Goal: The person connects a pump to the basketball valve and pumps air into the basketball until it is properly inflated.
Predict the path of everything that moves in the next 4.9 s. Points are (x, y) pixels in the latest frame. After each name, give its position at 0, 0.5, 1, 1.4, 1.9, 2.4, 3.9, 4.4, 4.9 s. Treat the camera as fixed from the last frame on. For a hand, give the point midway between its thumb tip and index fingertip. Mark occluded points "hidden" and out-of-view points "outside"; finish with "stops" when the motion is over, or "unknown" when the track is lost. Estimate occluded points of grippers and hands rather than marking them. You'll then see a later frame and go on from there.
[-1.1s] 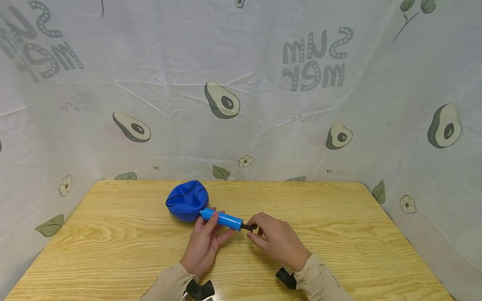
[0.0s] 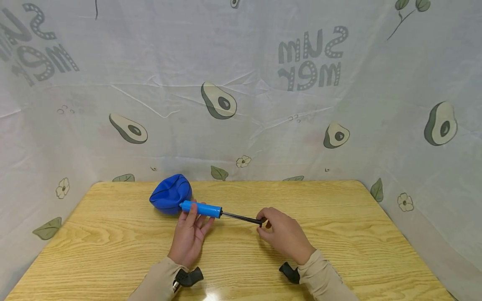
blue hand pump with black plunger: (209, 211) (207, 213) (210, 214) (216, 218) (219, 220) (219, 218) (207, 213) (218, 218) (225, 222)
deflated blue basketball: (170, 194) (171, 192) (173, 193) (179, 194) (183, 195) (182, 196) (169, 191) (180, 195) (186, 198)
left hand: (199, 202) (197, 203) (202, 205) (210, 207) (211, 207) (211, 206) (201, 204) (212, 207) (219, 210)
right hand: (261, 225) (257, 234) (249, 233) (238, 232) (239, 236) (241, 234) (255, 235) (248, 237) (246, 239)

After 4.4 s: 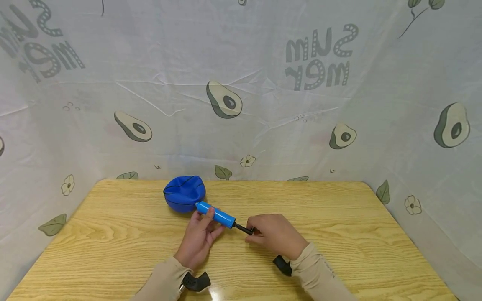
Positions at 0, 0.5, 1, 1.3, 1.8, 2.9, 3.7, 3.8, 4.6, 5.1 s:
blue hand pump with black plunger: (222, 217) (229, 222) (226, 221) (219, 216) (209, 211) (210, 213) (228, 223) (228, 223) (226, 222) (219, 217)
deflated blue basketball: (184, 194) (190, 197) (189, 196) (183, 194) (173, 191) (172, 190) (187, 197) (188, 197) (186, 197) (182, 195)
left hand: (216, 206) (222, 210) (218, 207) (211, 204) (200, 201) (202, 203) (221, 211) (222, 212) (218, 209) (211, 205)

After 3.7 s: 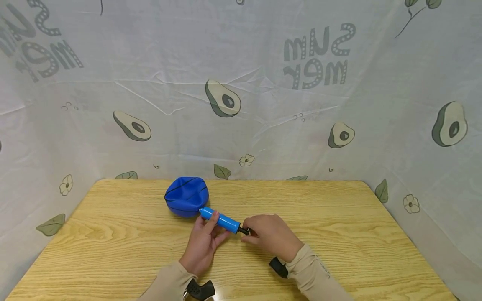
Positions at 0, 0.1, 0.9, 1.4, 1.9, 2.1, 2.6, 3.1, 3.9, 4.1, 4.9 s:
blue hand pump with black plunger: (227, 222) (227, 222) (225, 221) (217, 216) (211, 214) (207, 211) (208, 212) (218, 217) (227, 222) (226, 221) (214, 214)
deflated blue basketball: (186, 196) (187, 197) (184, 196) (180, 194) (175, 193) (172, 192) (171, 191) (178, 193) (185, 198) (186, 198) (178, 194)
left hand: (220, 211) (220, 211) (217, 208) (210, 204) (203, 202) (198, 201) (201, 202) (211, 207) (219, 209) (219, 209) (207, 203)
right hand: (248, 237) (248, 237) (246, 233) (250, 235) (257, 236) (258, 234) (256, 234) (248, 234) (248, 237) (248, 237) (255, 237)

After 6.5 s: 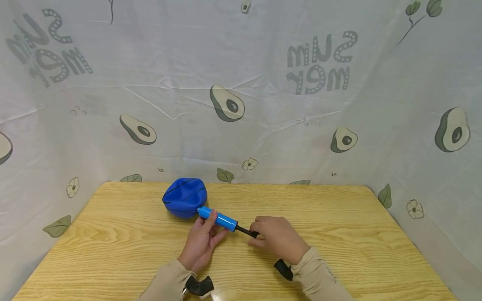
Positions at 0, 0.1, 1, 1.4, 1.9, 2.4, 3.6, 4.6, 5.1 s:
blue hand pump with black plunger: (224, 221) (227, 223) (229, 221) (226, 219) (213, 213) (210, 214) (231, 225) (224, 221) (211, 213)
deflated blue basketball: (185, 197) (187, 199) (190, 198) (187, 199) (177, 194) (173, 194) (189, 202) (185, 199) (175, 195)
left hand: (219, 211) (222, 212) (220, 210) (216, 209) (201, 205) (198, 204) (223, 211) (214, 208) (200, 203)
right hand: (255, 241) (254, 242) (249, 235) (252, 234) (261, 234) (261, 232) (250, 240) (255, 240) (261, 235)

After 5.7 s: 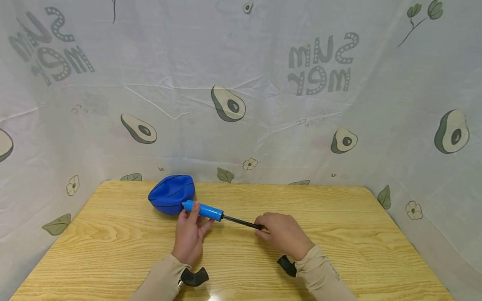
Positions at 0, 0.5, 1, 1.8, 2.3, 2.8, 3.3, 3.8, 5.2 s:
blue hand pump with black plunger: (210, 212) (220, 219) (229, 224) (223, 217) (211, 211) (210, 211) (226, 219) (229, 222) (209, 210)
deflated blue basketball: (172, 195) (179, 197) (187, 201) (182, 200) (172, 196) (170, 195) (182, 201) (185, 203) (171, 196)
left hand: (201, 202) (212, 208) (221, 212) (214, 207) (201, 202) (201, 202) (217, 209) (220, 211) (199, 200)
right hand: (260, 232) (253, 238) (250, 239) (253, 233) (263, 223) (256, 227) (251, 233) (250, 231) (263, 230)

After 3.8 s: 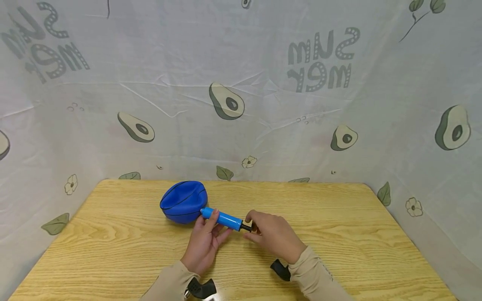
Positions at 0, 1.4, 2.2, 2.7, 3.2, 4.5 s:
blue hand pump with black plunger: (228, 221) (208, 209) (215, 214) (227, 221) (228, 222) (210, 208)
deflated blue basketball: (184, 201) (170, 195) (172, 196) (181, 203) (183, 203) (169, 197)
left hand: (219, 210) (198, 198) (207, 204) (219, 211) (219, 210) (199, 199)
right hand: (249, 230) (262, 229) (256, 230) (252, 235) (250, 236) (261, 227)

